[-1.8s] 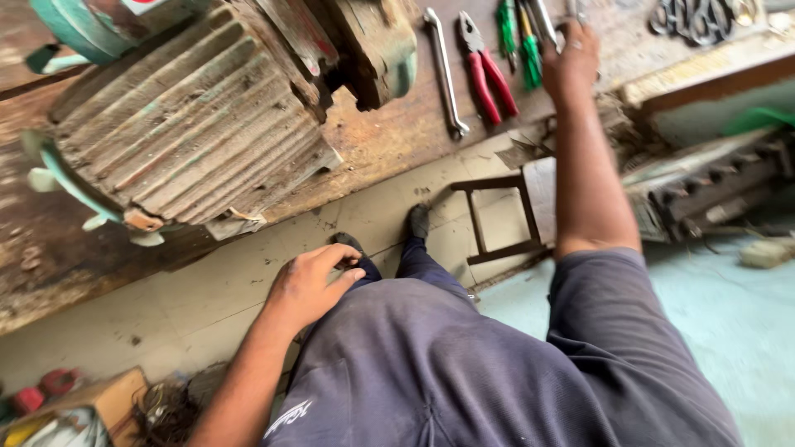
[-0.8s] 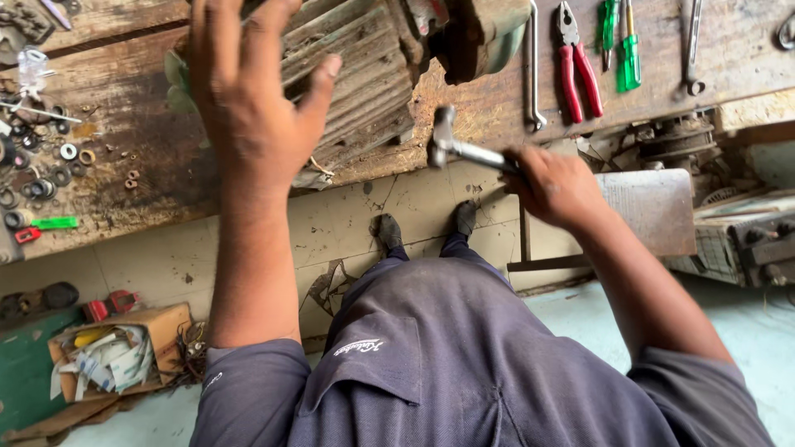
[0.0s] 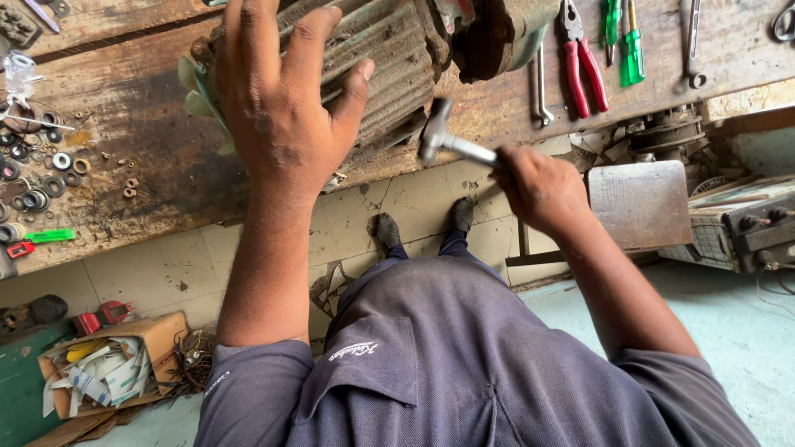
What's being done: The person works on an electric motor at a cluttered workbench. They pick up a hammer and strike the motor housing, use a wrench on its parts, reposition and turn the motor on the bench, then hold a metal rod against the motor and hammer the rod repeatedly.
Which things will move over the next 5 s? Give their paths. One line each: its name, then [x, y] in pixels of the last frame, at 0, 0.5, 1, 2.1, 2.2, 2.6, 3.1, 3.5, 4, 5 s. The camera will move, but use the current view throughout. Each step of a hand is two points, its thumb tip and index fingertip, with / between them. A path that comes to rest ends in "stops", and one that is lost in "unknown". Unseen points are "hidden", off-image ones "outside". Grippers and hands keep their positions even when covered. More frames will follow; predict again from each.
ball-peen hammer with steel handle: [462, 145] [469, 146] [507, 115] [489, 134] [500, 116] [481, 120] [439, 118] [444, 120] [457, 118] [454, 114]
ribbed electric motor with green pump housing: [366, 60] [378, 46] [409, 20] [388, 17] [389, 21] [371, 36] [352, 58] [355, 52] stops
left hand: [365, 64]/[329, 19] [392, 47]/[357, 0] [438, 15]/outside [410, 4]/outside [403, 13]/outside [363, 47]/outside [348, 67]/[322, 25] [353, 54]/[328, 20] [361, 51]/[334, 10] [361, 51]/[332, 20]
right hand: [493, 173]/[502, 155] [497, 175]/[508, 150] [533, 149]/[547, 126] [515, 161]/[529, 138] [520, 151]/[536, 132] [506, 155]/[520, 140] [457, 145]/[466, 127] [456, 145]/[465, 131] [464, 143]/[476, 129] [471, 148]/[479, 135]

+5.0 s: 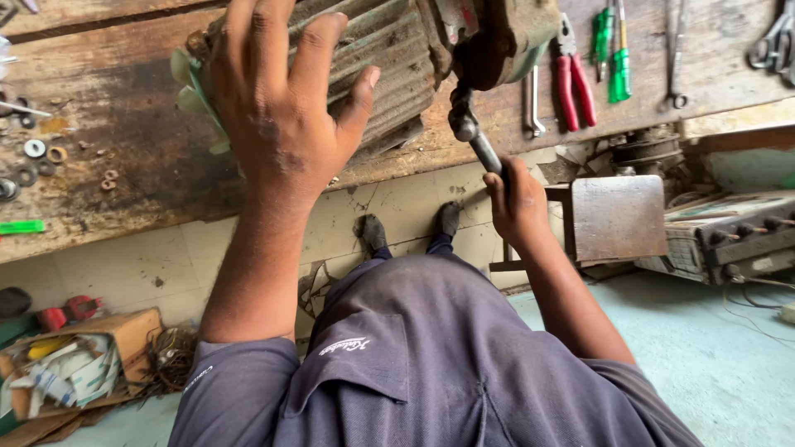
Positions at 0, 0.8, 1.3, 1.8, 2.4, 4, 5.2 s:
ball-peen hammer with steel handle: [478, 142] [658, 114] outside [691, 32] stops
ribbed electric motor with green pump housing: [366, 62] [363, 49] [315, 52] [309, 52] [310, 55] [325, 89] [325, 89]
large green-handled screwdriver: [620, 65] [620, 65] [620, 65] [620, 65] [633, 21] [618, 64] [618, 64]
left hand: [375, 69]/[337, 28] [338, 66]/[307, 25] [276, 80]/[250, 57] [261, 72]/[247, 57] [268, 63]/[258, 52] [361, 131]/[345, 123] [493, 171]/[502, 147]
right hand: [491, 177]/[500, 162] [642, 140]/[642, 130] [649, 41]/[667, 7] [587, 100]/[602, 83] [598, 47]/[602, 39] [589, 132]/[597, 127] [506, 68]/[507, 59]

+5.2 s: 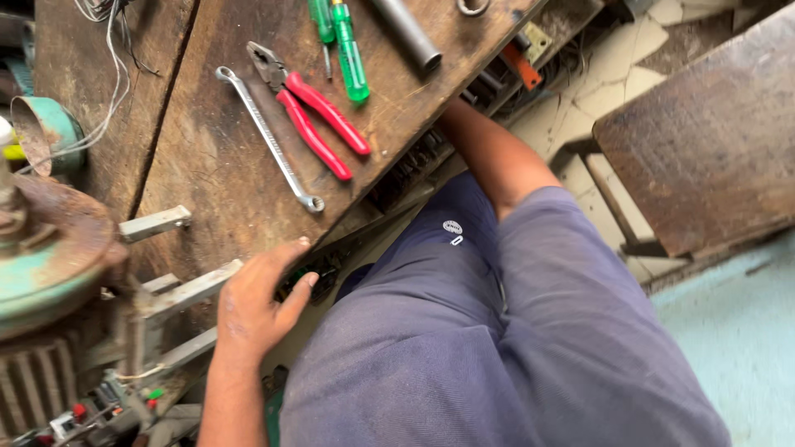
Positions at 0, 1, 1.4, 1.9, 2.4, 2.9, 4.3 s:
ball-peen hammer with steel handle: [402, 25] [402, 25] [402, 25] [402, 25] outside outside outside
short metal rod: hidden [178, 370] [3, 337] [26, 336] [112, 273] [81, 299] [61, 306]
left hand: [308, 277]/[298, 247] [168, 386]/[151, 356] outside [92, 334]/[9, 338] [107, 272]/[100, 276] [86, 293]/[71, 297] [67, 296]/[56, 305]
right hand: [391, 60]/[392, 45] [192, 366]/[159, 367] [6, 338]/outside [18, 340]/outside unknown

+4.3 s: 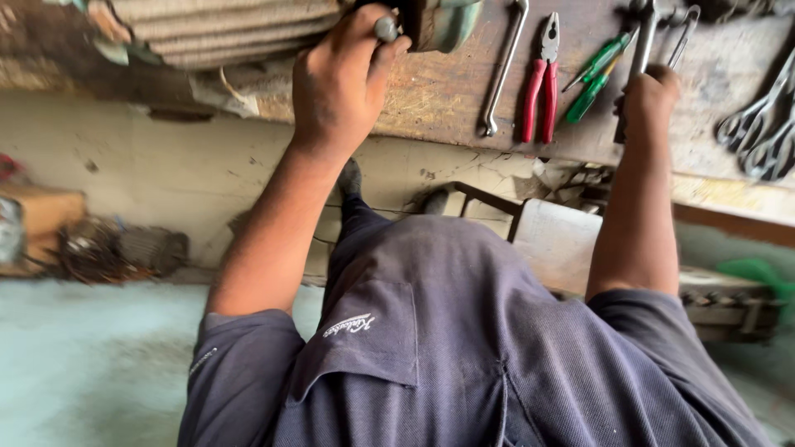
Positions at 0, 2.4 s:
ball-peen hammer with steel handle: [643, 52] [568, 103]
left hand: [407, 35]/[391, 27] [437, 35]/[427, 22]
right hand: [637, 72]/[646, 51] [576, 151]/[595, 130]

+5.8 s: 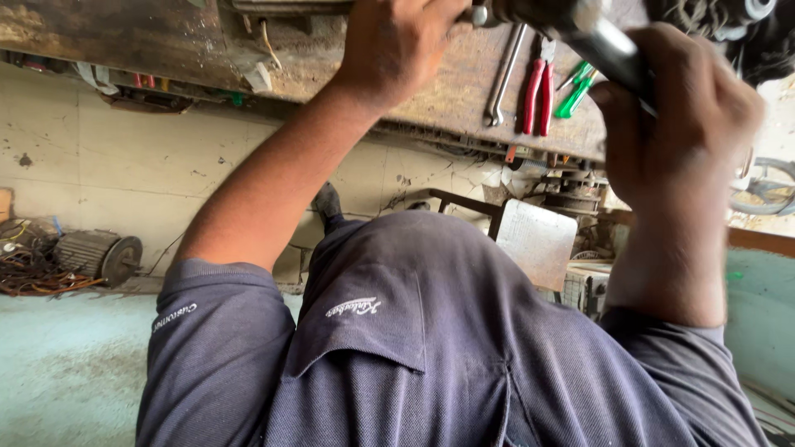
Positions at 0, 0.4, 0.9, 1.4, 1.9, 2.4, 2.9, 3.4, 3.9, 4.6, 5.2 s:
ball-peen hammer with steel handle: [596, 40] [705, 58] [665, 54] [648, 64] [576, 32] [729, 63] [639, 71] [620, 68] [614, 63] [648, 11] [715, 46]
short metal rod: [478, 15] [489, 6] [460, 8] [460, 9] [463, 9] outside [459, 3] [454, 8] [454, 9] [472, 7] [441, 4]
right hand: [603, 83]/[635, 53] [616, 90]/[661, 45] [650, 103]/[669, 78] [635, 98]/[656, 78] [593, 75]/[615, 46] [677, 91]/[719, 54] [630, 111]/[651, 95] [611, 102]/[633, 85] [609, 96]/[631, 78] [610, 57]/[630, 45] [691, 102]/[701, 91]

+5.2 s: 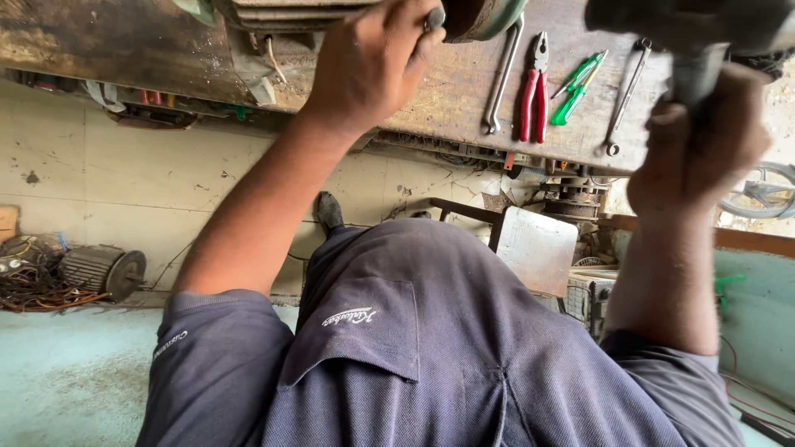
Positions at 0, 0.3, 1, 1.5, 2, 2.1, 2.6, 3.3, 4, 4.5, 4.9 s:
ball-peen hammer with steel handle: [696, 52] [629, 74] [604, 76] [720, 14] [535, 41] [631, 31] [641, 62] [582, 63] [574, 50] [559, 50] [598, 55]
short metal rod: [435, 19] [450, 26] [451, 29] [466, 26] [461, 40] [462, 33] [454, 19] [472, 26] [481, 21] [471, 25] [479, 22]
left hand: [435, 26]/[431, 8] [444, 32]/[444, 3] [442, 34]/[445, 12] [454, 35]/[451, 14] [447, 27]/[450, 11] [450, 21]/[451, 11] [445, 28]/[450, 2] [453, 27]/outside [456, 19]/outside [453, 18]/outside [457, 25]/[470, 3]
right hand: [675, 105]/[685, 95] [623, 115]/[633, 112] [600, 115]/[617, 109] [598, 78]/[644, 50] [568, 80]/[597, 71] [621, 85]/[642, 67] [636, 110]/[654, 107] [593, 106]/[619, 91] [566, 86]/[595, 73] [574, 89]/[595, 75] [588, 86]/[607, 59]

